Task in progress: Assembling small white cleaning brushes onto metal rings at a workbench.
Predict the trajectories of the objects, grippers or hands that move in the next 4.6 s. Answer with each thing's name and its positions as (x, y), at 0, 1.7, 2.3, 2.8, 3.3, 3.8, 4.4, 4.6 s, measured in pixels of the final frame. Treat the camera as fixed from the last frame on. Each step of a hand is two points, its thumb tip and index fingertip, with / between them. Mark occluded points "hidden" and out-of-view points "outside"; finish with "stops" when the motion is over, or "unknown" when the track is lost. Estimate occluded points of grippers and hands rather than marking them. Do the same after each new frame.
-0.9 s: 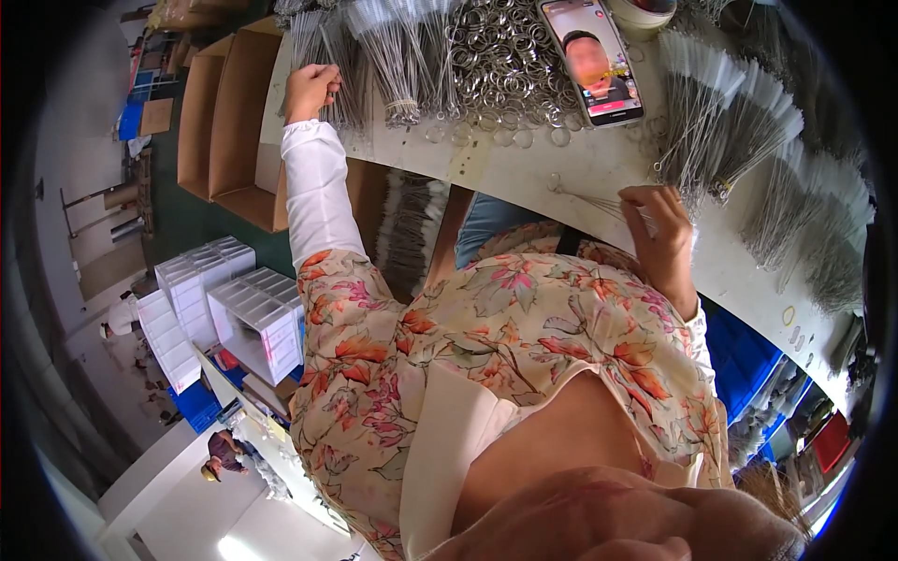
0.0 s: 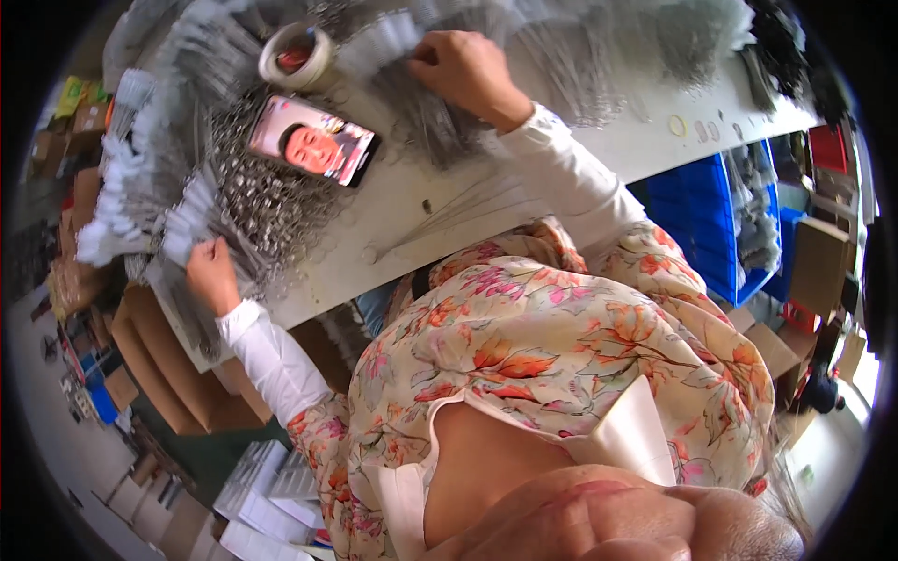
metal ring: (369, 254) (369, 254) hidden hidden hidden (364, 256) (353, 253) (350, 249)
left hand: (220, 236)/(212, 244) (230, 281)/(248, 257) (382, 187)/(369, 176) (458, 251)/(342, 126) (459, 256)/(445, 244) (373, 259)/(367, 262) (354, 243)/(355, 226) (354, 242)/(351, 217)

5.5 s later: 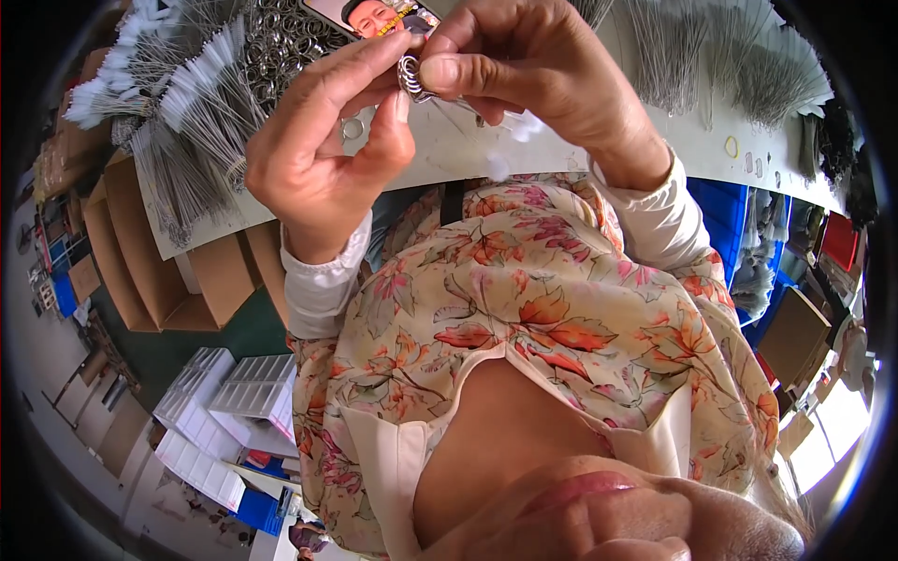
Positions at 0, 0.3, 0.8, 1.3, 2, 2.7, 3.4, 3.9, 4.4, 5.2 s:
bunch of white wire-handled brushes: (470, 123) (456, 129) (466, 131) (457, 118) (432, 125) (301, 218) (333, 317) (375, 309) hidden hidden
metal ring: (408, 73) (402, 82) (406, 67) (408, 63) (378, 80) (269, 121) hidden hidden hidden hidden
left hand: (396, 83)/(390, 34) (392, 92)/(389, 41) (394, 82)/(387, 30) (395, 62)/(395, 29) (339, 54)/(364, 42) (203, 128)/(253, 89) (284, 309)/(282, 303) (377, 318)/(379, 324) (182, 302)/(176, 294) (334, 40)/(341, 56)
right hand: (437, 58)/(424, 71) (443, 90)/(435, 101) (425, 62)/(420, 72) (439, 64)/(431, 76) (426, 79)/(412, 78) (370, 118)/(365, 69) (371, 142)/(371, 151) (378, 157)/(380, 167) (434, 106)/(423, 112) outside

